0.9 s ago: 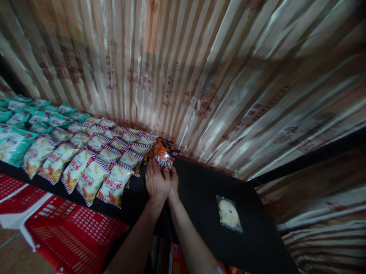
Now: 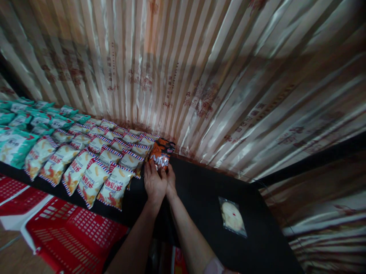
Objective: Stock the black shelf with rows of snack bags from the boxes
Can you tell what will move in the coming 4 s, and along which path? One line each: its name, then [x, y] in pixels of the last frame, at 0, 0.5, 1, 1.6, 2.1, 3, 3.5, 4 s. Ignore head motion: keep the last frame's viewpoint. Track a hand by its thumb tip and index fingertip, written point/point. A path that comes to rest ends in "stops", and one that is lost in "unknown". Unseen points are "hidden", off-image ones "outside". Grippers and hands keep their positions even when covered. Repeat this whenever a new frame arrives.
left hand: [161, 170]/[153, 161] [160, 169]/[152, 162] [160, 170]/[153, 160] [159, 168]/[155, 159] [160, 169]/[156, 159] [184, 193]/[187, 187] [218, 240]/[225, 238] outside
right hand: [161, 168]/[162, 163] [160, 169]/[163, 161] [161, 169]/[166, 161] [160, 165]/[167, 156] [160, 165]/[166, 155] [183, 193]/[184, 182] [215, 237]/[212, 222] unknown

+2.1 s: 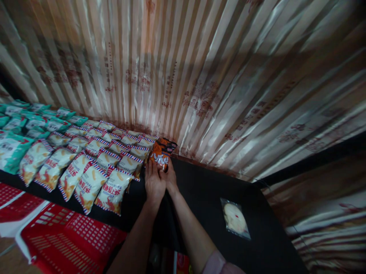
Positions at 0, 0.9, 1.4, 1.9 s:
left hand: [160, 171]/[156, 161] [184, 196]/[187, 189] [221, 245]/[228, 242] outside
right hand: [159, 167]/[165, 157] [183, 195]/[184, 183] [217, 242]/[214, 225] unknown

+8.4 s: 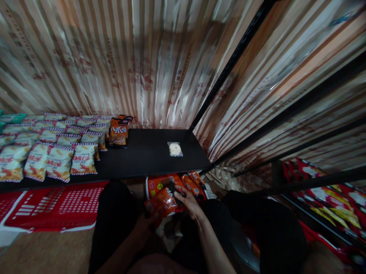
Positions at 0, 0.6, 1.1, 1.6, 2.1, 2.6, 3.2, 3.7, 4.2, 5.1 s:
left hand: [160, 213]/[159, 204] [160, 208]/[158, 202] [162, 206]/[159, 202] [162, 207]/[159, 203] [160, 205]/[154, 201] [158, 202]/[156, 199] [160, 201]/[158, 200] unknown
right hand: [175, 193]/[174, 187] [174, 195]/[173, 195] [168, 200]/[167, 194] [168, 199]/[167, 195] [170, 199]/[168, 192] [166, 204]/[165, 198] [167, 204]/[164, 197] [169, 199]/[165, 195] unknown

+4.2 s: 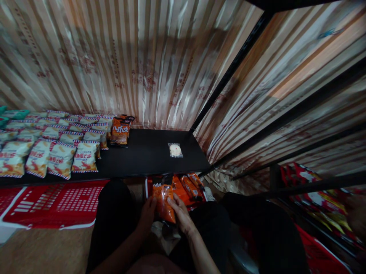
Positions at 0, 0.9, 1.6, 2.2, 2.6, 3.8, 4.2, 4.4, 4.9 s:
orange snack bag: [164, 202] [163, 202] [159, 199] [155, 197] [154, 193] [138, 173] [133, 167] [130, 165] [125, 162]
left hand: [157, 197]/[159, 197] [153, 196]/[154, 194] [152, 196]/[154, 194] [148, 196]/[151, 195] [152, 197]/[155, 195] [139, 176]/[141, 174] [133, 170]/[134, 168] [130, 168]/[130, 167] [124, 165]/[124, 164]

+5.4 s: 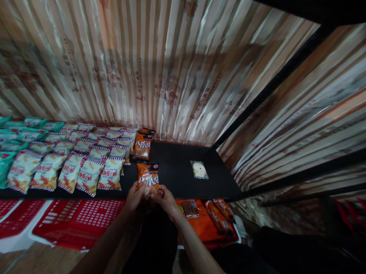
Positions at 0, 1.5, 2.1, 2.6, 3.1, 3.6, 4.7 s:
orange snack bag: [148, 180] [150, 178] [146, 174] [146, 171] [145, 164] [144, 155] [141, 152]
left hand: [148, 180]/[147, 182] [147, 166]/[146, 167] [144, 162]/[143, 165] [140, 165]/[138, 164] [141, 180]/[137, 170] [140, 177]/[137, 165] [139, 173]/[136, 161]
right hand: [151, 195]/[154, 189] [153, 178]/[153, 177] [149, 178]/[150, 174] [147, 174]/[149, 171] [146, 168]/[149, 164] [145, 161]/[148, 156] [143, 158]/[146, 153]

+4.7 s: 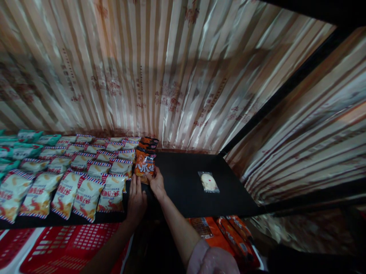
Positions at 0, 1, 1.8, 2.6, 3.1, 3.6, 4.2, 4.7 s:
left hand: [143, 190]/[139, 176] [143, 190]/[140, 176] [143, 187]/[140, 173] [145, 181]/[141, 169] stops
right hand: [146, 173]/[149, 166] [147, 172]/[151, 165] [147, 171]/[154, 162] [162, 154]/[154, 152] [158, 150]/[150, 153] unknown

